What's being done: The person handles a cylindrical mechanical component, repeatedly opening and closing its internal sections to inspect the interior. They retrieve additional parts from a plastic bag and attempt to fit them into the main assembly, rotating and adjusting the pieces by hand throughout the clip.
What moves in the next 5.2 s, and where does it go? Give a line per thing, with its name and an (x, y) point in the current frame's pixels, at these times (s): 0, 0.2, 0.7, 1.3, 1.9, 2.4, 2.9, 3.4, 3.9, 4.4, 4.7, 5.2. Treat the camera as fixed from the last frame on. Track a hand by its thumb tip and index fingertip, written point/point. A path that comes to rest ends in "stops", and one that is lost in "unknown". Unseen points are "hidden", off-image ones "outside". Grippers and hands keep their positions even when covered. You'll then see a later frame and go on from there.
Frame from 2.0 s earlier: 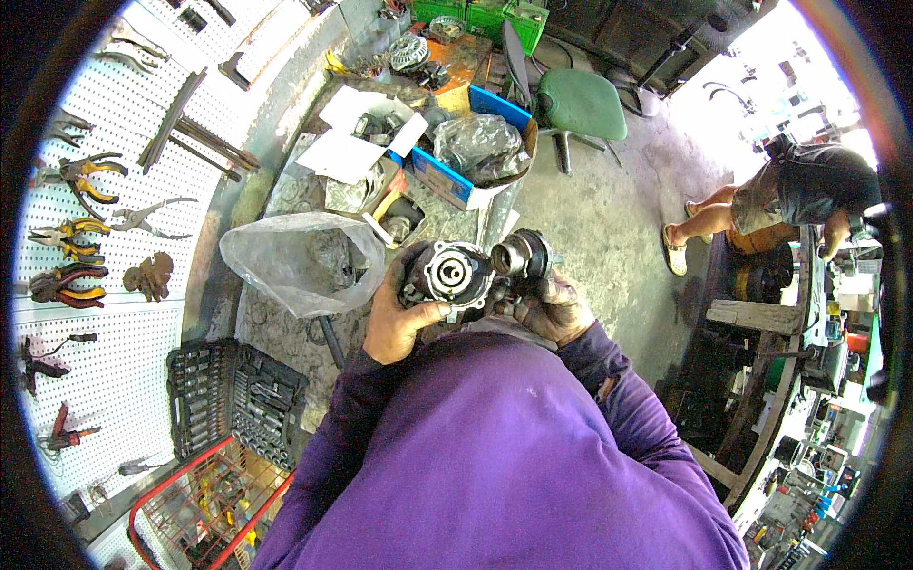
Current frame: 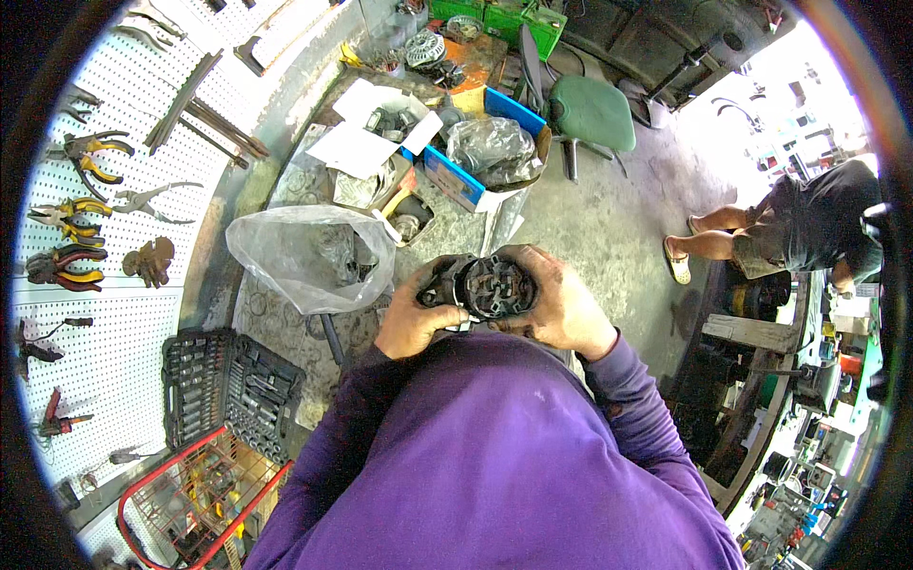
black cylindrical inner assembly: (495, 286) (489, 290) (494, 276) (486, 277) (485, 266) (482, 275) (482, 272) (497, 262) (497, 265) (496, 262) (488, 269) (480, 268)
left hand: (466, 314)/(452, 264) (465, 318)/(455, 265) (472, 320)/(458, 256) (474, 323)/(457, 250) (475, 321)/(448, 244) (469, 327)/(445, 248) (473, 322)/(449, 249) (476, 327)/(445, 252) (480, 327)/(450, 255) (481, 325)/(464, 265) (477, 325)/(464, 269) (474, 324)/(452, 262)
right hand: (500, 326)/(501, 256) (492, 322)/(491, 259) (493, 316)/(496, 243) (490, 311)/(490, 249) (492, 308)/(492, 239) (492, 319)/(481, 243) (489, 313)/(486, 240) (494, 311)/(497, 233) (499, 314)/(495, 238) (504, 307)/(489, 239) (499, 312)/(482, 242) (493, 311)/(474, 237)

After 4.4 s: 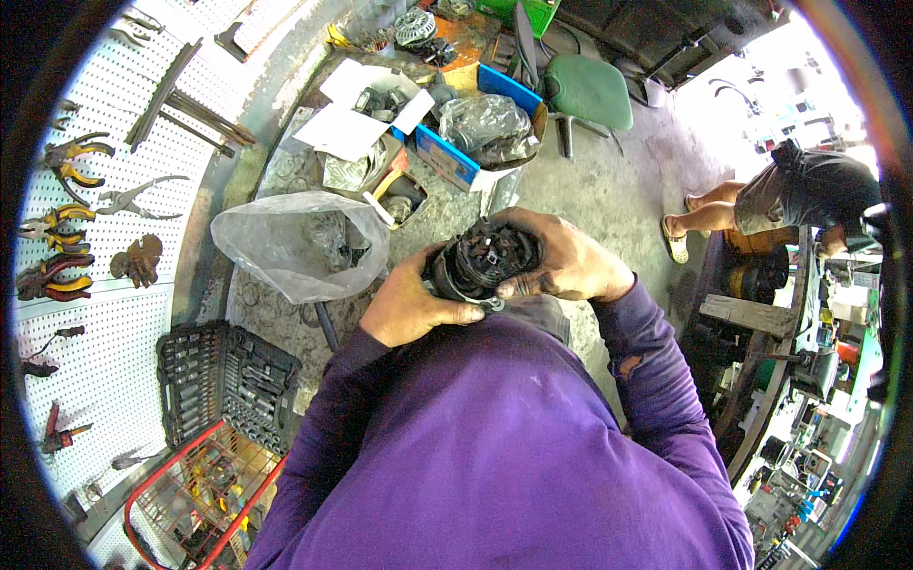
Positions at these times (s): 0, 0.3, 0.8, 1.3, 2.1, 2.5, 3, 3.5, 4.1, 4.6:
silver metal distributor housing: (445, 278) (440, 280) (434, 277) (434, 274) (464, 286) (464, 288) (464, 277) (462, 283) (483, 282) (569, 295)
black cylindrical inner assembly: (494, 254) (485, 260) (477, 260) (476, 256) (465, 249) (465, 247) (461, 238) (460, 239) (466, 260) (568, 290)
left hand: (479, 319)/(460, 255) (475, 318)/(460, 258) (471, 317)/(447, 251) (472, 312)/(446, 247) (461, 298)/(460, 272) (460, 299)/(456, 271) (451, 282)/(456, 267) (440, 284)/(454, 266) (465, 314)/(451, 242) (554, 327)/(536, 260)
right hand: (503, 300)/(486, 229) (498, 306)/(478, 232) (491, 305)/(471, 227) (490, 302)/(471, 224) (473, 263)/(458, 224) (473, 265)/(458, 225) (469, 239)/(464, 222) (468, 248)/(454, 218) (528, 290)/(496, 198) (604, 304)/(565, 266)

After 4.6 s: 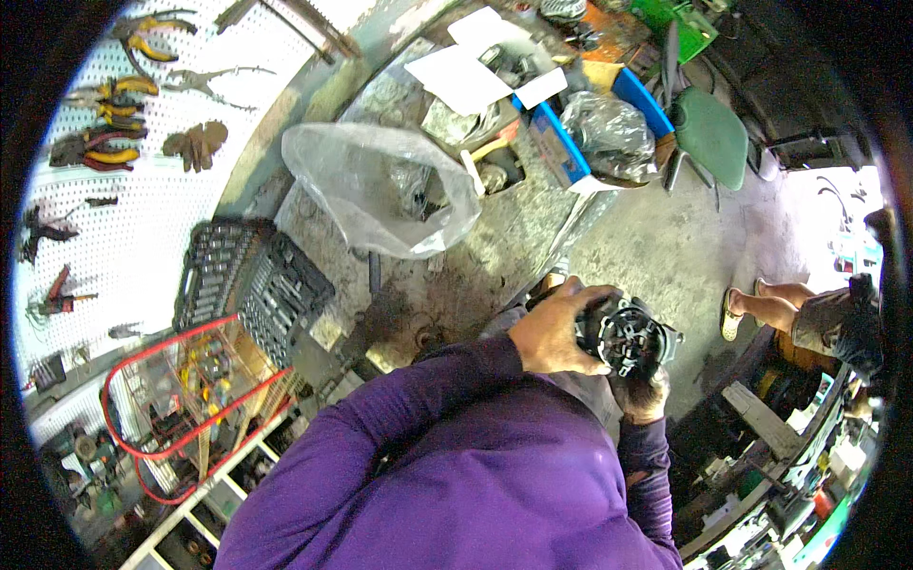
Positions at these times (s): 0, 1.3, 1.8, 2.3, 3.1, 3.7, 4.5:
silver metal distributor housing: (628, 345) (647, 368) (631, 348) (590, 337) (553, 298) (542, 333) (580, 303)
black cylindrical inner assembly: (629, 339) (666, 373) (653, 352) (607, 344) (570, 298) (560, 322) (597, 305)
left hand: (600, 370)/(612, 295) (432, 343)/(406, 322) (400, 301)/(360, 297) (363, 270)/(328, 279) (420, 281)/(399, 270) (507, 319)/(517, 304) (568, 278)/(588, 285)
right hand: (657, 372)/(634, 311) (675, 389)/(660, 347) (665, 364)/(643, 326) (618, 353)/(597, 313) (575, 306)/(557, 268) (544, 334)/(546, 301) (587, 303)/(582, 271)

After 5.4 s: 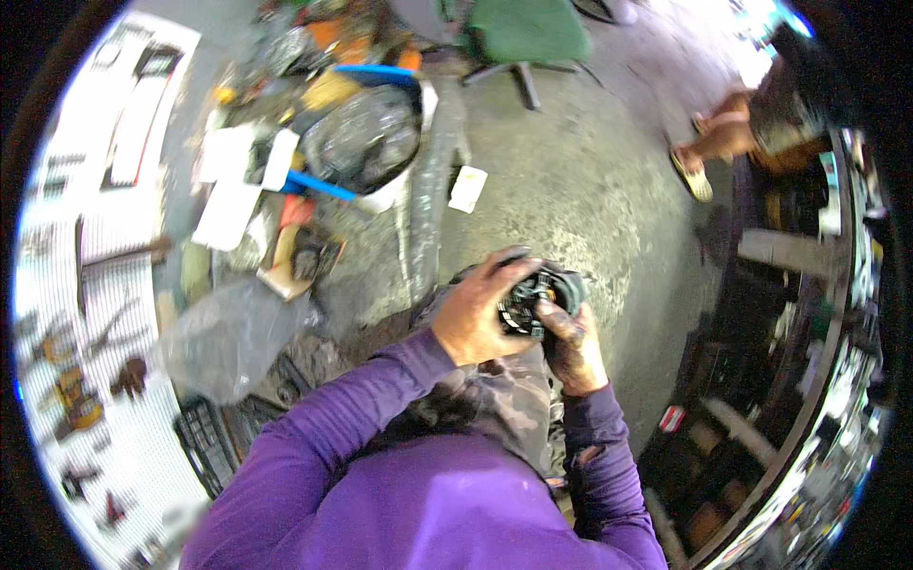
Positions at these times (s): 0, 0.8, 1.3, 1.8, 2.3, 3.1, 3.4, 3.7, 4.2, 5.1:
silver metal distributor housing: (551, 296) (458, 382) (399, 435) (412, 430) (431, 431) (441, 431) (440, 418) (413, 381) (420, 382) (422, 387)
black cylindrical inner assembly: (532, 301) (451, 348) (388, 409) (407, 404) (432, 408) (445, 417) (438, 404) (411, 373) (410, 373) (416, 379)
left hand: (531, 337)/(537, 257) (426, 389)/(462, 329) (365, 434)/(409, 380) (386, 423)/(427, 382) (412, 424)/(448, 397) (421, 450)/(458, 403) (418, 441)/(449, 396) (403, 395)/(419, 353) (401, 384)/(424, 348) (405, 393)/(428, 357)
right hand: (537, 309)/(535, 268) (419, 403)/(485, 351) (366, 448)/(436, 418) (375, 444)/(443, 410) (395, 442)/(465, 412) (419, 455)/(467, 396) (421, 426)/(468, 383) (421, 419)/(470, 400) (401, 397)/(442, 375) (408, 402)/(449, 380)

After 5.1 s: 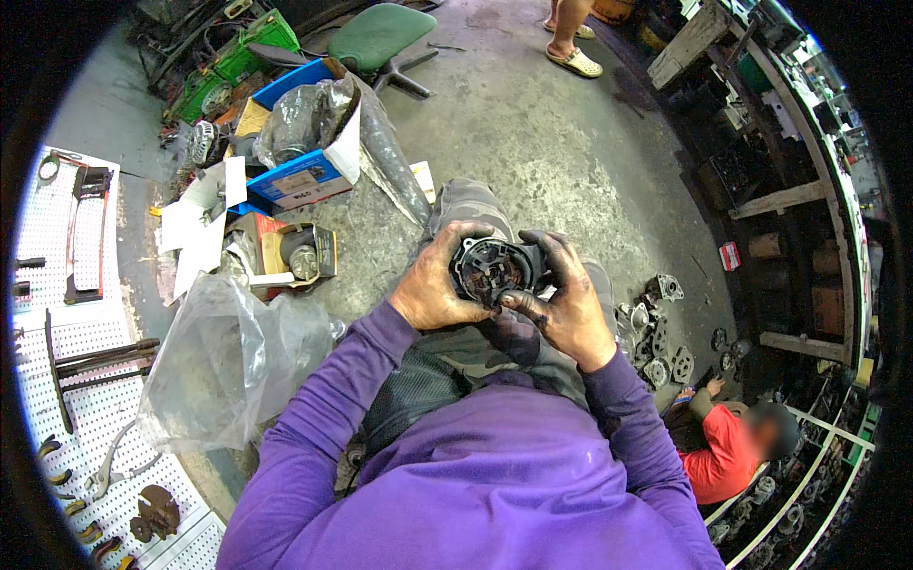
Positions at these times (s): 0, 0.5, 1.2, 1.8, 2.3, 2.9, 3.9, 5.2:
silver metal distributor housing: (505, 274) (504, 277) (502, 267) (494, 271) (491, 265) (491, 265) (471, 243) (427, 227)
black cylindrical inner assembly: (492, 269) (487, 274) (481, 263) (476, 268) (473, 262) (472, 263) (451, 236) (390, 205)
left hand: (492, 308)/(486, 230) (489, 311)/(484, 234) (488, 308)/(481, 225) (490, 310)/(477, 231) (487, 301)/(473, 226) (488, 307)/(470, 229) (476, 280)/(447, 211) (357, 212)/(400, 187)
right hand: (503, 303)/(526, 235) (499, 304)/(531, 231) (491, 291)/(519, 225) (487, 299)/(528, 214) (491, 293)/(518, 219) (493, 295)/(519, 222) (507, 283)/(540, 219) (448, 276)/(476, 208)

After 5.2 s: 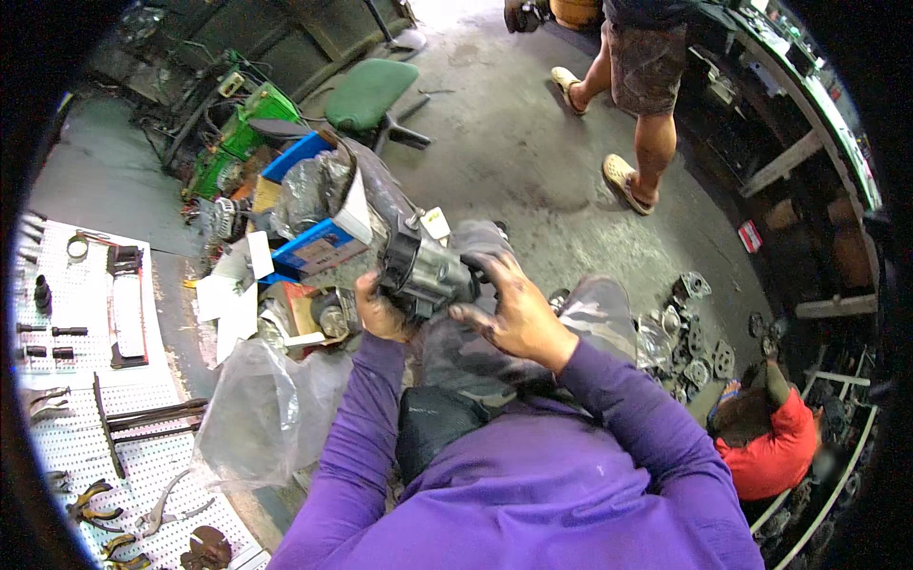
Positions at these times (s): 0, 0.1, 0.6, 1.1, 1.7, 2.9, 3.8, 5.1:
silver metal distributor housing: (432, 276) (426, 281) (426, 319) (460, 323) (479, 328) (473, 316) stops
black cylindrical inner assembly: (395, 262) (380, 266) (368, 290) (412, 296) (435, 306) (431, 286) (442, 286) (441, 286)
left hand: (369, 273)/(404, 243) (344, 277)/(388, 245) (329, 315)/(397, 252) (392, 326)/(414, 254) (415, 335)/(408, 270) (404, 297)/(415, 267) (433, 311)/(424, 269) (409, 285)/(432, 270)
right hand: (455, 319)/(472, 252) (444, 330)/(467, 247) (424, 385)/(446, 277) (454, 389)/(470, 284) (481, 384)/(477, 282) (470, 365)/(479, 288) (482, 366)/(484, 288) (490, 345)/(486, 293)

